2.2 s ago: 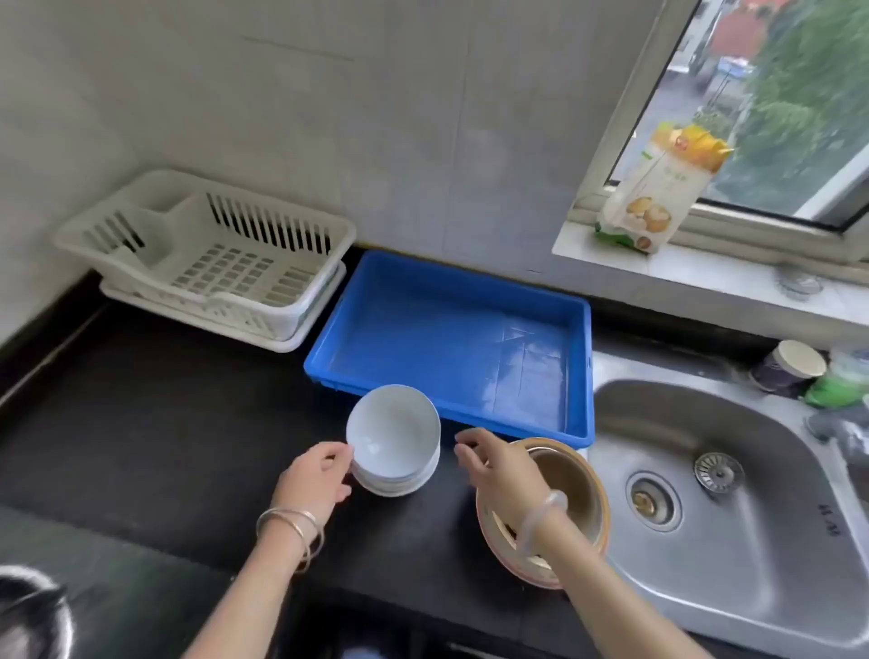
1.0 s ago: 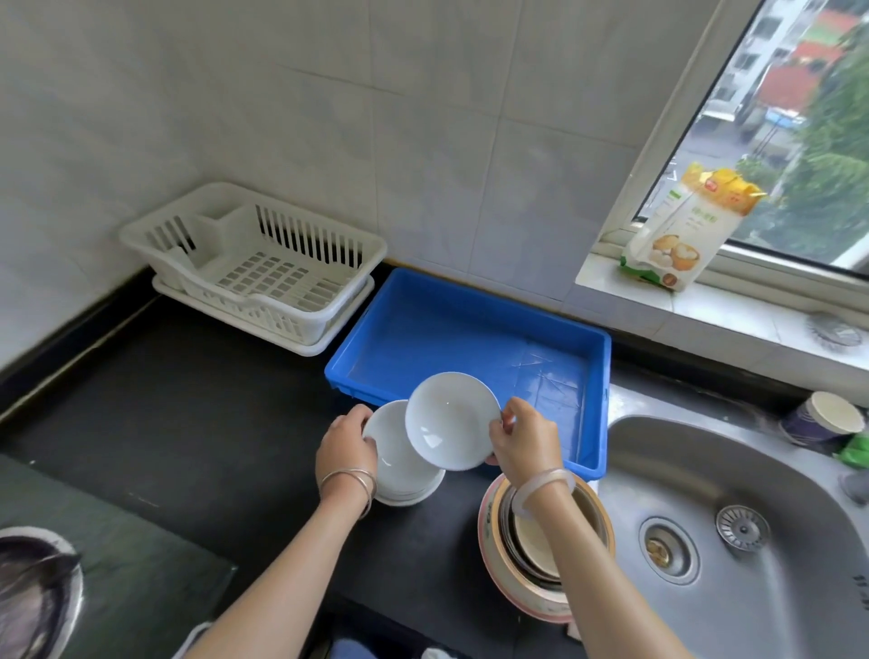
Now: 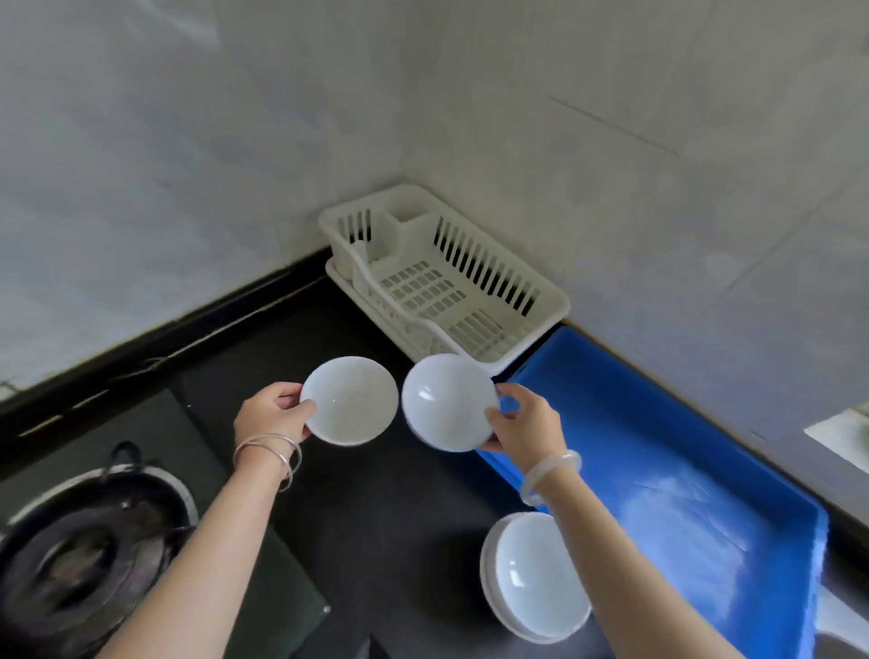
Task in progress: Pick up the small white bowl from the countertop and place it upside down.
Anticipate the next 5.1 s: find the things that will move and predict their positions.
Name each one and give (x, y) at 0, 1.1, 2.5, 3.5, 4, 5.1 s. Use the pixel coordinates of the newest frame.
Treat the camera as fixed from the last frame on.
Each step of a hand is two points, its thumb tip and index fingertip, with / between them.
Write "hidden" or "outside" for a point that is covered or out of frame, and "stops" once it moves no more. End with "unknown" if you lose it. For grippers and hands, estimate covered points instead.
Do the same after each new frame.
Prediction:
small white bowl: (449, 402) (325, 316) (302, 292) stops
small white bowl: (349, 401) (252, 340) (241, 324) stops
small white bowl: (542, 575) (542, 575) (542, 575) (542, 575) (548, 579) (604, 534)
left hand: (308, 404)/(309, 386) (229, 361)/(217, 354) (236, 349)/(224, 346) (494, 526)/(489, 495) (493, 533)/(496, 516) (457, 484)/(466, 465)
right hand: (492, 409)/(488, 388) (353, 324)/(358, 315) (324, 303)/(328, 304) (547, 539)/(549, 510) (591, 557)/(596, 559) (651, 540)/(638, 523)

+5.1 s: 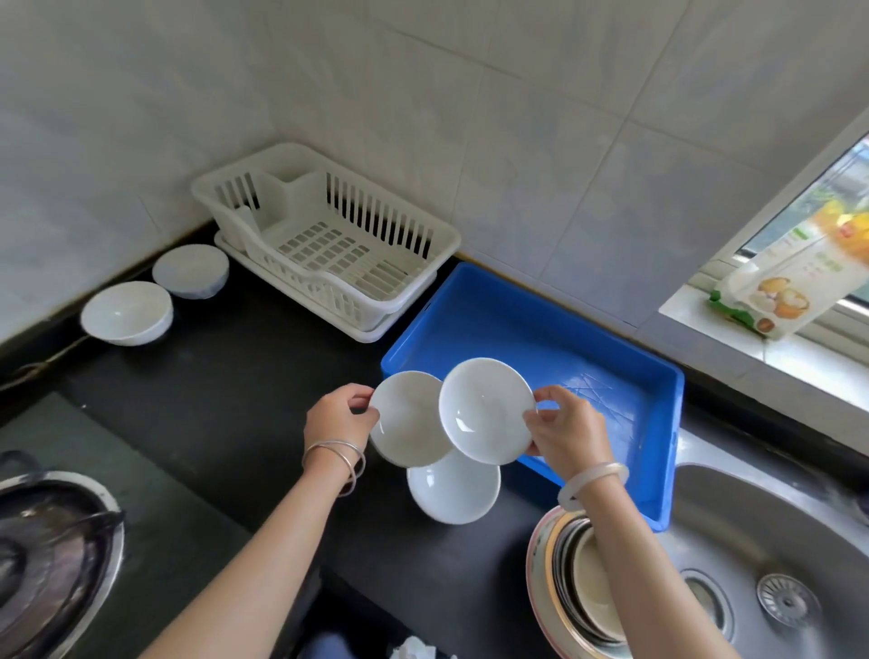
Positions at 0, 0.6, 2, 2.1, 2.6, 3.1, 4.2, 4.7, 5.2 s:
small white bowl: (486, 410) (317, 359) (247, 310) (242, 306) stops
small white bowl: (409, 419) (226, 387) (177, 354) stops
small white bowl: (454, 485) (454, 485) (454, 485) (454, 485) (454, 485) (454, 485) (455, 471) (487, 451) (406, 396)
wider white bowl: hidden hidden hidden hidden hidden hidden hidden (440, 481) (324, 425)
left hand: (372, 410)/(378, 393) (186, 410)/(182, 392) (168, 380)/(154, 378) (167, 381)/(154, 379) (165, 383)/(154, 381) (241, 406)/(241, 398) (417, 487)/(408, 455) (416, 484)/(414, 457) (293, 446)/(284, 424)
right hand: (536, 414)/(526, 404) (358, 356)/(354, 347) (271, 323)/(281, 314) (266, 320)/(276, 310) (263, 309)/(274, 309) (324, 333)/(315, 337) (504, 470)/(504, 469) (528, 459)/(531, 462) (445, 402)/(449, 403)

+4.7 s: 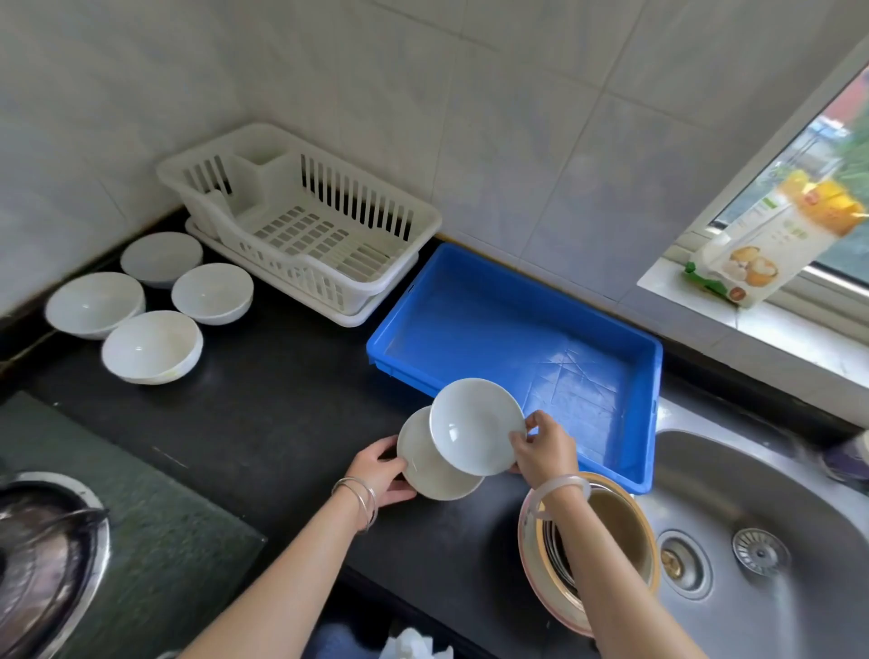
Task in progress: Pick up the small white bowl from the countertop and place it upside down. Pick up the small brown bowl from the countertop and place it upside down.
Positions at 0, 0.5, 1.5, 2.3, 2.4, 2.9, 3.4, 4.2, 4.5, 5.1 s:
small white bowl: (477, 427) (392, 375) (299, 349) (274, 328) stops
wider white bowl: (432, 459) (314, 410) (219, 402) (213, 392) stops
small brown bowl: (611, 537) (611, 537) (611, 537) (611, 537) (611, 537) (611, 537) (611, 537) (649, 552) (673, 547) (565, 458)
small brown bowl: hidden hidden hidden hidden hidden hidden hidden (581, 549) (591, 546) (482, 460)
left hand: (408, 463)/(404, 437) (282, 431)/(271, 411) (202, 433)/(194, 430) (198, 424)/(192, 426) (196, 424)/(190, 426) (286, 443)/(285, 437) (529, 497)/(530, 483) (570, 513)/(570, 517) (569, 496)/(570, 506) (446, 449)/(446, 451)
right hand: (517, 433)/(520, 435) (433, 380)/(438, 381) (330, 362)/(337, 350) (304, 347)/(307, 337) (304, 342)/(306, 336) (351, 351)/(341, 352) (615, 498)/(609, 493) (668, 541)/(683, 546) (691, 543)/(687, 539) (591, 456)/(585, 443)

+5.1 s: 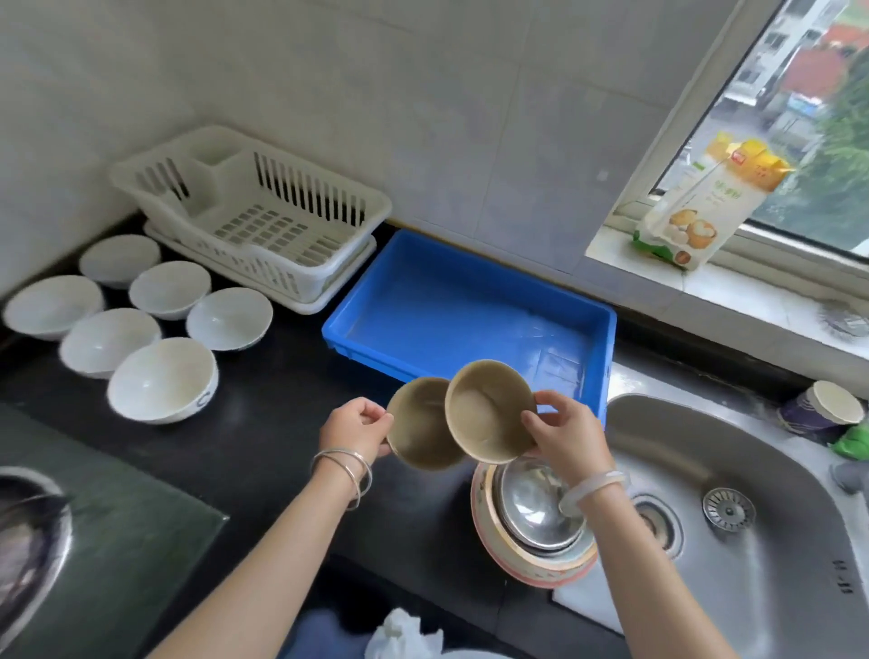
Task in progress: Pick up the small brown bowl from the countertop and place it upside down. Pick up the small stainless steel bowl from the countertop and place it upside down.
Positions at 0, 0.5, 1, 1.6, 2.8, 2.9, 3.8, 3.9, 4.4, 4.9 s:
small brown bowl: (490, 410) (324, 375) (291, 365) (283, 359) stops
small brown bowl: (422, 424) (259, 429) (235, 423) stops
small stainless steel bowl: (538, 503) (538, 503) (538, 503) (538, 503) (538, 503) (544, 495) (604, 502) (606, 499) (552, 444) (391, 409)
small stainless steel bowl: hidden hidden hidden hidden hidden hidden (538, 501) (539, 501) (475, 447) (322, 468)
left hand: (389, 417)/(388, 418) (222, 448)/(222, 448) (203, 450)/(199, 447) (202, 448)/(196, 442) (500, 464)/(498, 449) (498, 463)/(498, 452) (514, 464)/(516, 466) (513, 463)/(514, 466) (436, 434)/(436, 430) (280, 478)/(273, 475)
right hand: (526, 412)/(521, 401) (360, 374)/(356, 363) (326, 369)/(328, 358) (313, 366)/(318, 358) (579, 487)/(579, 491) (580, 491)/(585, 492) (639, 511)/(647, 514) (641, 511)/(645, 508) (590, 456)/(587, 448) (431, 412)/(429, 407)

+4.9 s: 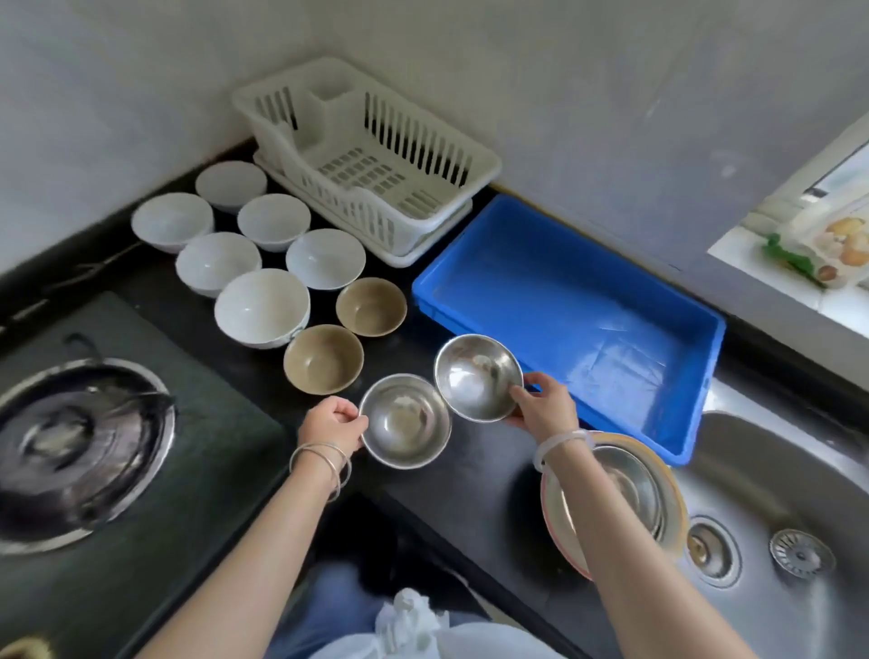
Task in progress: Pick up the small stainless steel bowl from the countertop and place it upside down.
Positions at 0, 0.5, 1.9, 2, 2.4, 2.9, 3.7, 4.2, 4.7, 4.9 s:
small stainless steel bowl: (478, 378) (431, 355) (419, 355) stops
small stainless steel bowl: (405, 421) (374, 419) stops
small stainless steel bowl: (619, 495) (619, 495) (619, 495) (619, 495) (619, 495) (614, 497) (614, 497) (622, 475) (572, 434) (532, 434)
small stainless steel bowl: hidden hidden hidden hidden hidden hidden hidden (618, 529) (638, 507) (655, 471)
left hand: (362, 422)/(358, 418) (333, 425)/(331, 418) (384, 393)/(389, 381) (440, 404)/(442, 391) (600, 477)/(596, 439) (584, 447)/(594, 435) (588, 450)/(588, 439) (587, 423)/(582, 442) (528, 402)/(526, 416) (487, 409)/(491, 412)
right hand: (515, 389)/(513, 384) (464, 365)/(466, 358) (548, 403)/(538, 396) (589, 432)/(582, 427) (645, 527)/(670, 516) (650, 534)/(666, 525) (652, 535)/(661, 533) (662, 545)/(670, 530) (698, 527)/(690, 529) (708, 506)/(694, 508)

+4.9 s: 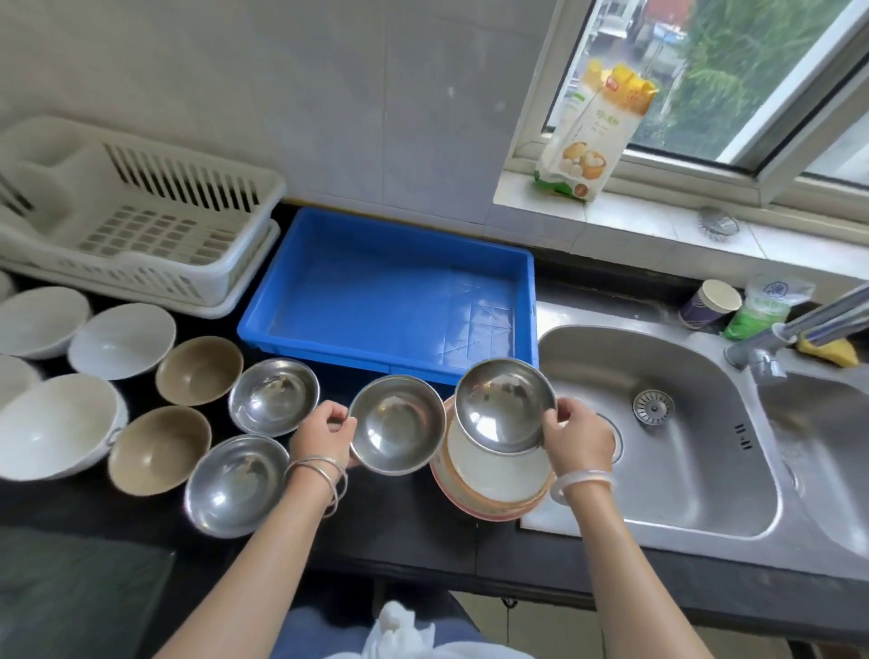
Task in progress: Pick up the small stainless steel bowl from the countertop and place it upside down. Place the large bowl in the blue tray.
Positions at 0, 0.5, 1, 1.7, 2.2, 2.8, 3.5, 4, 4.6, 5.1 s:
small stainless steel bowl: (396, 424) (355, 501) (347, 507) (340, 499) stops
small stainless steel bowl: (505, 405) (378, 399) (362, 407) stops
large orange-rimmed bowl: (497, 454) (497, 454) (497, 454) (497, 454) (497, 454) (495, 447) (478, 449) (582, 472) (607, 521) (609, 522)
left hand: (351, 420)/(352, 422) (311, 507)/(312, 508) (301, 517)/(305, 517) (291, 515)/(293, 514) (289, 497)/(292, 490) (455, 446)/(444, 432) (425, 421)/(427, 414) (528, 435)/(532, 436) (559, 486)/(558, 483) (531, 463)/(529, 448)
right hand: (555, 412)/(548, 419) (423, 399)/(418, 407) (404, 418)/(401, 420) (392, 418)/(396, 410) (410, 398)/(412, 385) (545, 440)/(541, 440) (531, 464)/(526, 471) (645, 503)/(631, 505) (660, 556)/(651, 551) (676, 510)/(670, 497)

